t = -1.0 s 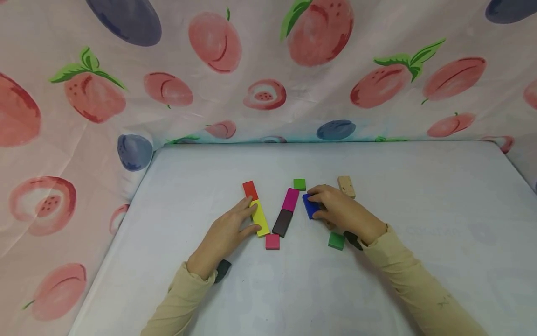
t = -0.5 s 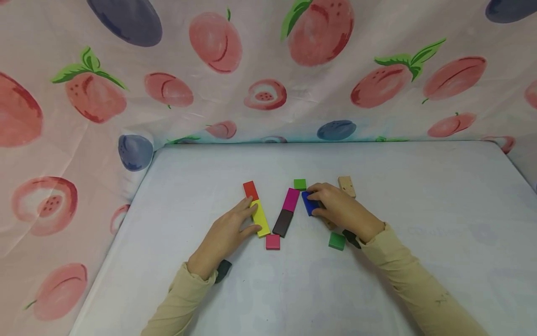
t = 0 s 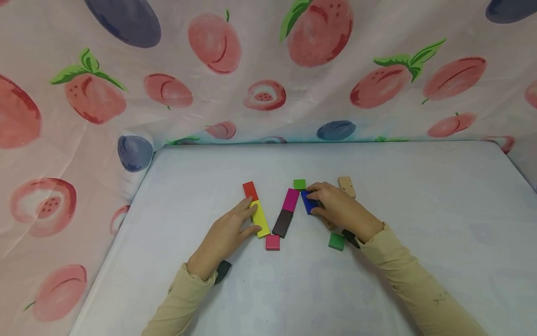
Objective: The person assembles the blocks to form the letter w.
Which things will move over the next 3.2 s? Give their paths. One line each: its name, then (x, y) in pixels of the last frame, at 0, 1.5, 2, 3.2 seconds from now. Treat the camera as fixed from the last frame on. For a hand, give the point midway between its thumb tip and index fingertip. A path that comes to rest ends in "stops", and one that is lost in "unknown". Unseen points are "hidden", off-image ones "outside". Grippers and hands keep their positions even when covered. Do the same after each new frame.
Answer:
right hand: (311, 206) (316, 201) (320, 199) (320, 200)

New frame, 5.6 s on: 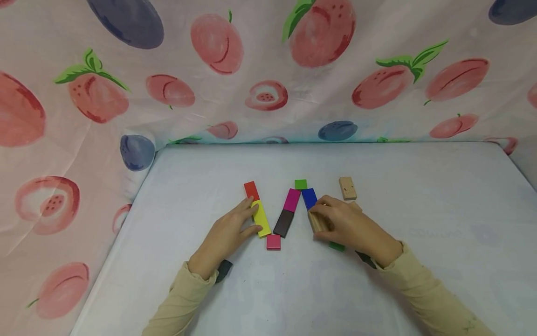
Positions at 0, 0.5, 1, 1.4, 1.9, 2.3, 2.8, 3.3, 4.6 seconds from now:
right hand: (313, 226) (312, 227) (313, 228) (315, 228) (318, 229) (319, 230) (319, 228) (319, 228) (326, 231)

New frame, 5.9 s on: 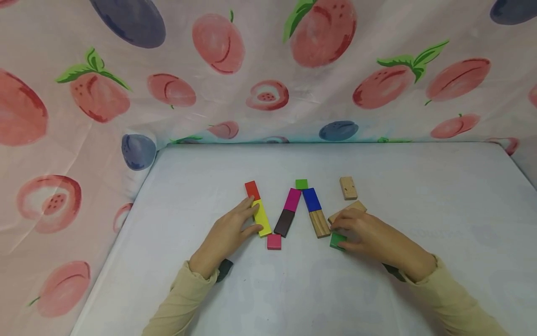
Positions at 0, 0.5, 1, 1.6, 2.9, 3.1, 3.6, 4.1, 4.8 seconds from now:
right hand: (337, 239) (338, 243) (338, 244) (339, 242) (335, 244) (335, 243) (338, 226) (344, 219) (342, 221)

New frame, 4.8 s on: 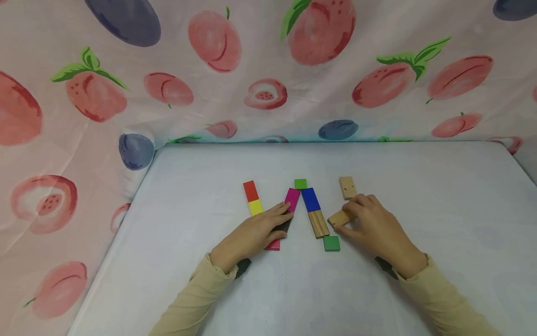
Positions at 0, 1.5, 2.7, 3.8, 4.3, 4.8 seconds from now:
right hand: (342, 221) (341, 223) (341, 228) (345, 206) (346, 192) (344, 186)

